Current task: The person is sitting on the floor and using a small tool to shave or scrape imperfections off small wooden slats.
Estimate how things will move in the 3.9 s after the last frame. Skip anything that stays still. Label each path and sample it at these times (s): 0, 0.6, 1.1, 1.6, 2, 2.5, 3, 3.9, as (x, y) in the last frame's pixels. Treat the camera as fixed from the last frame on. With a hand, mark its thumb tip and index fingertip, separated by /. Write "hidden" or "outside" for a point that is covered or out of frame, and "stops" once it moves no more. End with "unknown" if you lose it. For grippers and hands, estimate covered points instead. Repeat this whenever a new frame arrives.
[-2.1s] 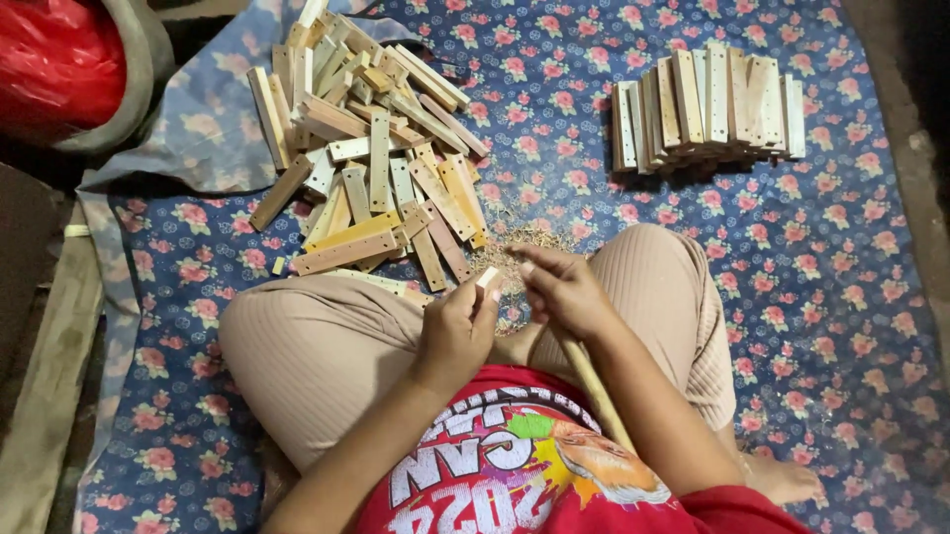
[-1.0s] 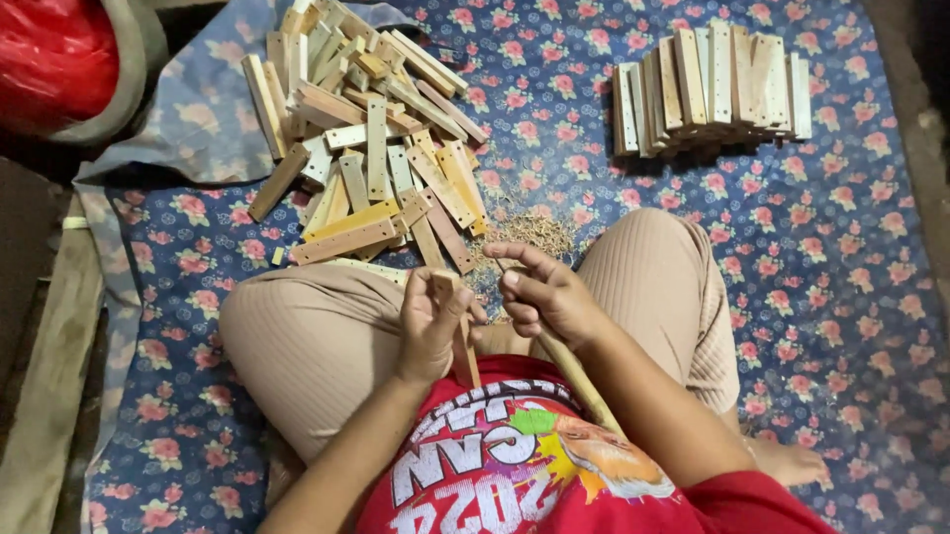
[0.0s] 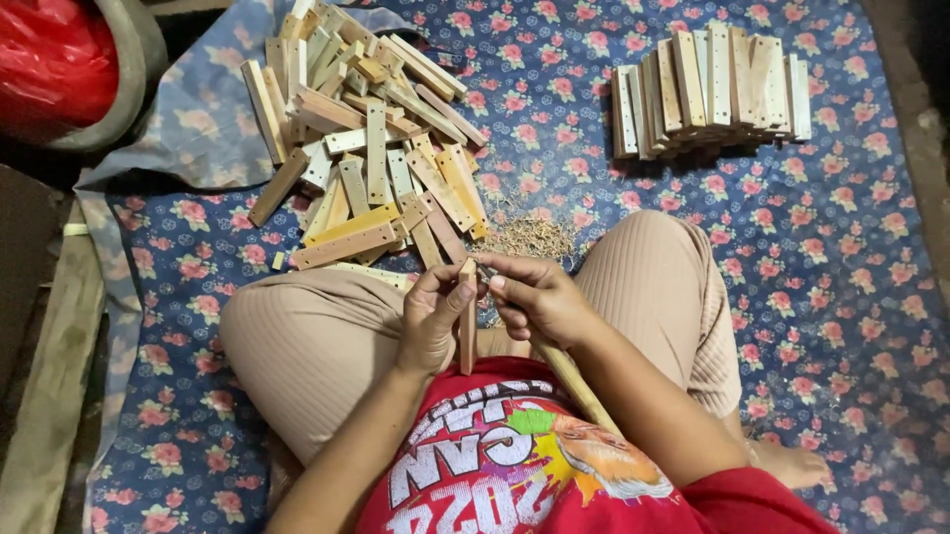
long wooden-handled carving knife: (564, 369) (562, 379) (588, 370) (590, 358) (603, 362) (608, 355) (631, 328) (641, 262)
tan wooden slat: (468, 317) (461, 307) (463, 325) (461, 272) (495, 287) (498, 292) (568, 222) (606, 132)
left hand: (472, 285)/(466, 272) (474, 278)/(480, 288) (475, 294)/(480, 308) (397, 257)/(445, 242) (482, 313)/(491, 289) (485, 319)/(498, 305) (562, 249)/(563, 248) (501, 148)/(497, 147)
right hand: (499, 282)/(479, 255) (490, 293)/(472, 260) (522, 267)/(506, 242) (519, 261)/(510, 242) (543, 239)/(534, 214) (555, 239)/(547, 217) (598, 198)/(595, 182) (611, 173)/(604, 164)

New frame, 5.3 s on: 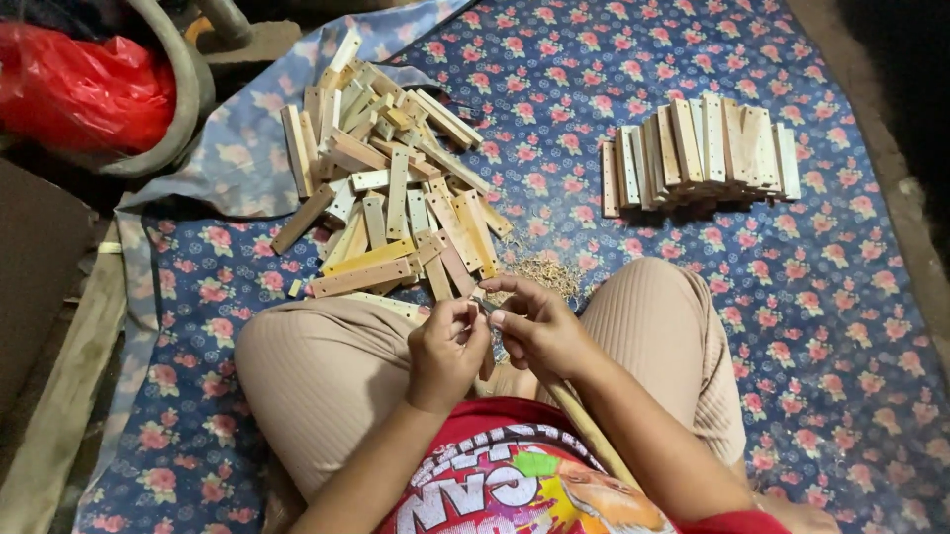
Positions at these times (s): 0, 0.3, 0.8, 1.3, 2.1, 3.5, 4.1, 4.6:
long wooden-handled carving knife: (573, 411) (586, 389) (561, 413) (567, 411) (568, 416) (553, 408) (598, 389) (599, 391)
pinkish wooden slat: (481, 335) (477, 347) (459, 348) (466, 360) (480, 345) (458, 352) (461, 355) (499, 317)
left hand: (478, 318)/(471, 311) (470, 311)/(473, 300) (470, 312)/(467, 310) (477, 327)/(469, 321) (487, 332)/(479, 309) (461, 314)/(477, 315) (477, 360)/(473, 384) (463, 346)/(491, 308)
right hand: (498, 316)/(487, 284) (536, 291)/(525, 266) (491, 329)/(477, 300) (498, 321)/(482, 301) (499, 324)/(483, 293) (488, 332)/(471, 301) (550, 282)/(541, 262) (529, 292)/(526, 264)

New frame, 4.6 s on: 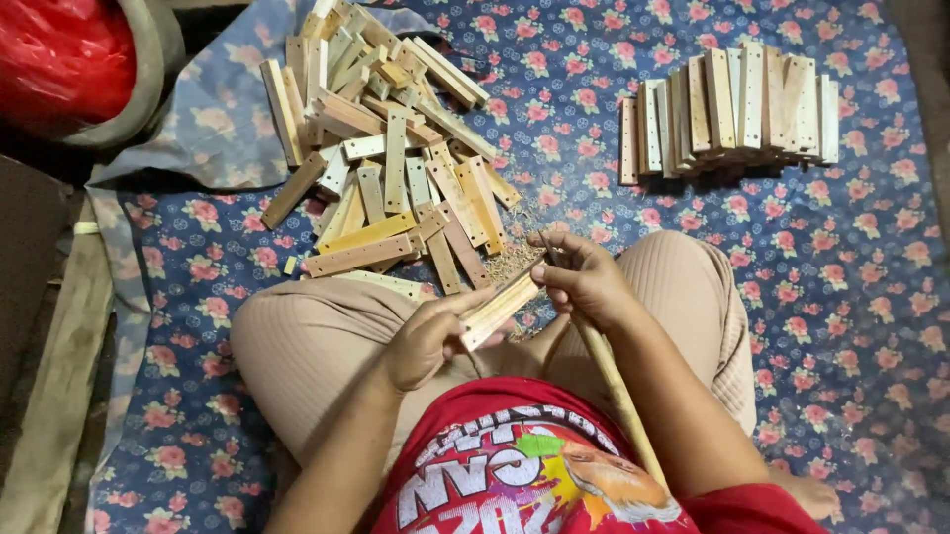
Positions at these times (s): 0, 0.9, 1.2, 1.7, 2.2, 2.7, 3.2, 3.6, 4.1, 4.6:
long wooden-handled carving knife: (609, 374) (584, 390) (587, 385) (569, 393) (575, 391) (574, 396) (577, 391) (577, 393) (583, 390) (609, 395)
pinkish wooden slat: (502, 306) (491, 297) (497, 301) (467, 323) (467, 337) (474, 322) (481, 321) (477, 326) (478, 330) (498, 285)
left hand: (466, 329)/(496, 288) (498, 297)/(500, 273) (499, 302)/(502, 309) (481, 290)/(484, 284) (479, 303)/(480, 309) (472, 294)/(479, 280) (482, 297)/(484, 287) (462, 292)/(488, 301) (459, 287)/(489, 309) (488, 293)/(487, 286)
right hand: (537, 271)/(533, 240) (517, 290)/(502, 259) (524, 281)/(507, 254) (504, 304)/(485, 270) (508, 295)/(490, 271) (505, 305)/(489, 264) (510, 301)/(491, 270) (513, 301)/(494, 262) (520, 294)/(502, 266) (537, 315)/(538, 278)

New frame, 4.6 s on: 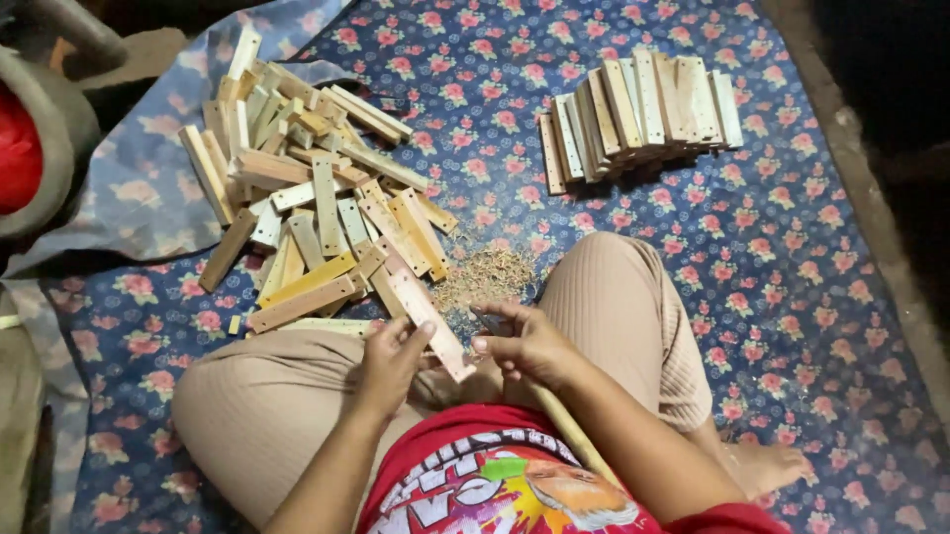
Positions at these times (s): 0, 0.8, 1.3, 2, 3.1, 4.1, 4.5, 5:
long wooden-handled carving knife: (558, 415) (577, 298) (584, 309) (499, 420) (552, 392) (503, 436) (518, 421) (496, 449)
pinkish wooden slat: (432, 325) (538, 158) stops
pale grey-beige wooden slat: (384, 168) (384, 168) (364, 173) (383, 354) (381, 376) (381, 397) (369, 421) (391, 409)
left hand: (427, 331)/(428, 323) (541, 179)/(526, 169) (403, 190)/(403, 194) (400, 354)/(396, 323) (413, 358)/(410, 354) (391, 361)/(402, 370) (379, 376)/(373, 343) (412, 376)/(398, 361)
right hand: (477, 347)/(476, 307) (544, 208)/(551, 201) (557, 208)/(552, 202) (411, 357)/(396, 314) (480, 292)/(464, 270) (421, 366)/(403, 344) (442, 340)/(423, 317) (413, 389)/(393, 344)

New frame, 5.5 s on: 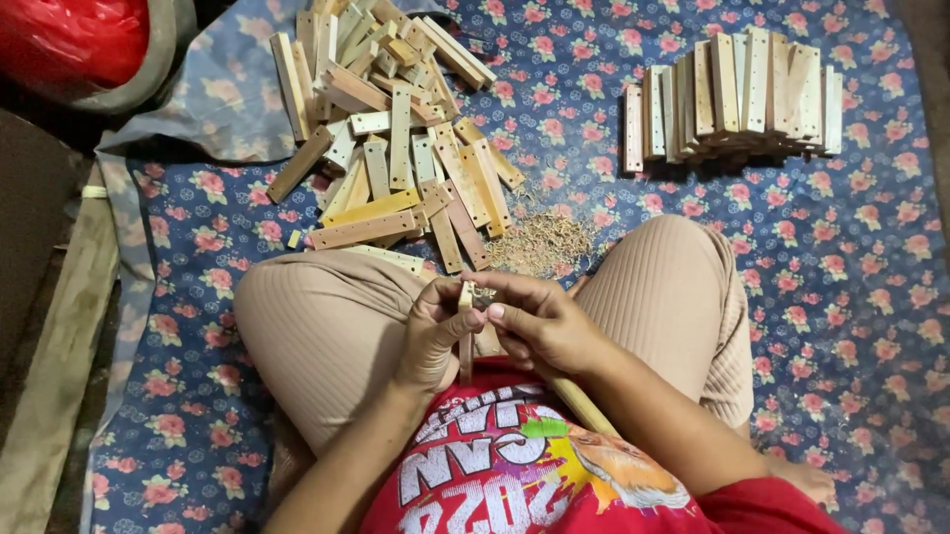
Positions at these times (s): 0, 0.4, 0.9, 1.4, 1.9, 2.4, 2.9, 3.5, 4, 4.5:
long wooden-handled carving knife: (564, 389) (576, 382) (563, 385) (585, 375) (590, 370) (575, 387) (599, 375) (569, 383) (593, 371) (571, 385)
pale grey-beige wooden slat: (466, 332) (469, 329) (464, 313) (444, 299) (464, 348) (475, 290) (486, 296) (472, 304) (474, 331) (477, 312)
left hand: (482, 312)/(461, 297) (489, 308)/(476, 294) (460, 283)/(481, 303) (382, 261)/(424, 301) (497, 323)/(506, 329) (484, 293)/(494, 258) (498, 296)/(499, 270) (479, 282)/(485, 295) (481, 297)/(493, 315) (490, 300)/(477, 271)
right hand: (498, 306)/(477, 276) (514, 284)/(497, 256) (499, 305)/(481, 274) (522, 272)/(509, 262) (501, 264)/(495, 243) (498, 292)/(493, 246) (538, 260)/(519, 233) (504, 300)/(489, 267) (532, 268)/(517, 248) (503, 300)/(487, 254)

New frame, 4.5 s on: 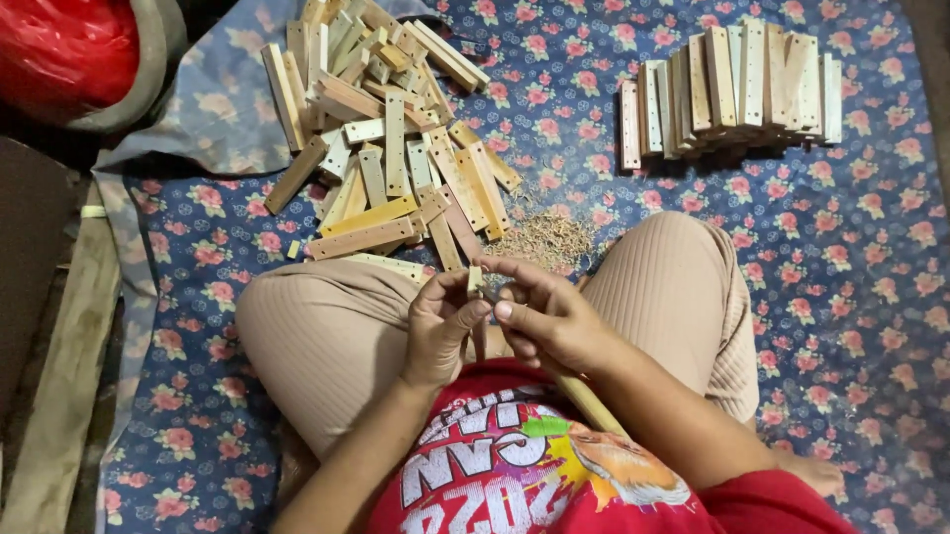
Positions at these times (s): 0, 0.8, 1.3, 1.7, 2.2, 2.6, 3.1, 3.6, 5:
long wooden-handled carving knife: (572, 387) (584, 377) (567, 385) (566, 388) (596, 377) (566, 389) (603, 374) (658, 310) (666, 302)
pale grey-beige wooden slat: (477, 316) (473, 320) (467, 317) (465, 323) (455, 341) (470, 329) (491, 314) (608, 151) (644, 129)
cream wooden slat: (453, 52) (453, 52) (453, 52) (453, 52) (453, 52) (453, 52) (453, 52) (453, 52) (446, 98)
left hand: (489, 303)/(476, 274) (451, 275)/(481, 272) (478, 298)/(486, 294) (483, 301)/(488, 302) (453, 304)/(454, 300) (480, 303)/(473, 288) (480, 336)/(479, 318) (599, 162)/(593, 164) (484, 142)/(451, 100)
right hand: (501, 304)/(484, 259) (524, 284)/(504, 253) (498, 307)/(476, 274) (501, 312)/(480, 285) (533, 274)/(517, 247) (493, 313)/(477, 272) (542, 278)/(536, 261) (639, 197)/(646, 184) (637, 201)/(632, 190)

